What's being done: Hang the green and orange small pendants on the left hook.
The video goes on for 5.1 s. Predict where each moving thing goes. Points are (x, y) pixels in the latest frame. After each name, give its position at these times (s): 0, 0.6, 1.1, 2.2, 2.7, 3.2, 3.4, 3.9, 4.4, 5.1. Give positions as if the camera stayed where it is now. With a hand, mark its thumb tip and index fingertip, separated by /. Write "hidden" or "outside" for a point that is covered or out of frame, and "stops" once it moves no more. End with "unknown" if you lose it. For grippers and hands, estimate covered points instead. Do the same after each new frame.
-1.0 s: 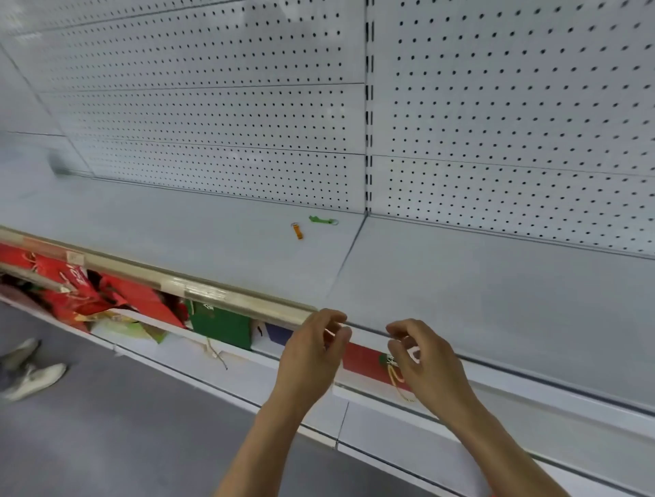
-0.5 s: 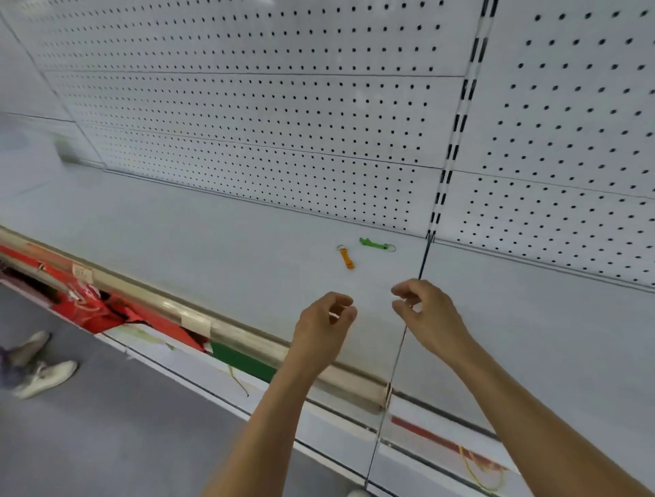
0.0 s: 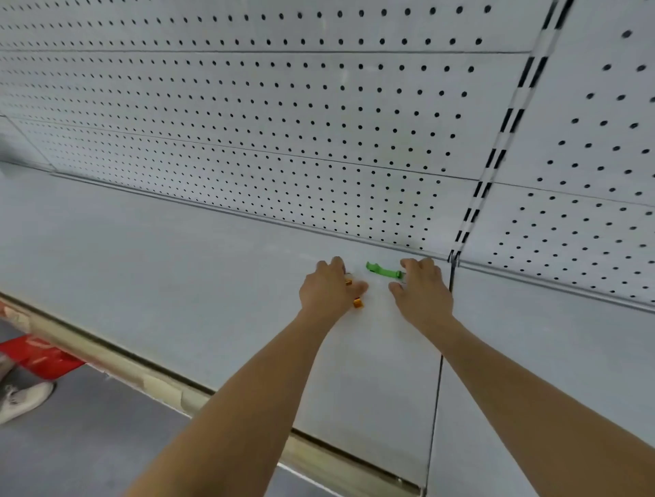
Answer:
green keychain pendant: (385, 272) (386, 315) (458, 474) hidden hidden hidden hidden hidden hidden hidden
orange keychain pendant: (354, 294) (376, 379) outside hidden hidden hidden hidden hidden hidden hidden
left hand: (362, 281)/(340, 275) (337, 311)/(336, 321) outside/(454, 477) unknown
right hand: (397, 280)/(405, 264) (402, 314)/(409, 316) outside unknown

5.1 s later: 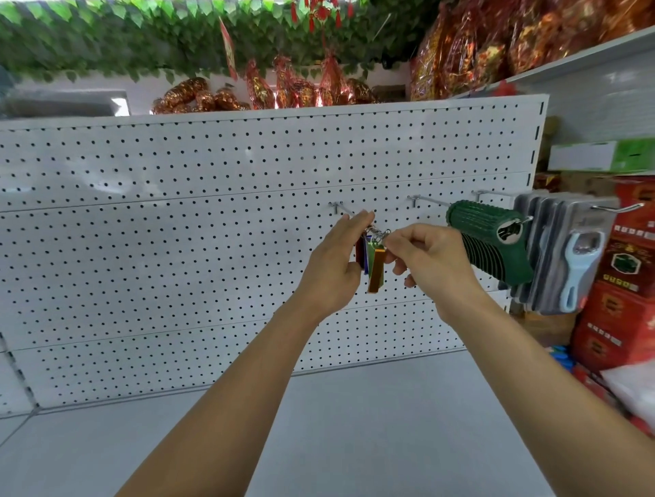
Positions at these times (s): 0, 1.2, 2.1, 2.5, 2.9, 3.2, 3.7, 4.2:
left hand: (345, 264)/(367, 213) (482, 246)/(492, 219) (491, 192)/(505, 199) (480, 194)/(494, 198) (495, 175)/(505, 175) outside (592, 184)/(582, 189) (569, 189)/(565, 186)
right hand: (389, 237)/(383, 245) (534, 269)/(533, 257) (487, 260)/(492, 218) (483, 257)/(487, 218) (535, 253)/(534, 224) outside (610, 223)/(611, 189) (593, 220)/(595, 187)

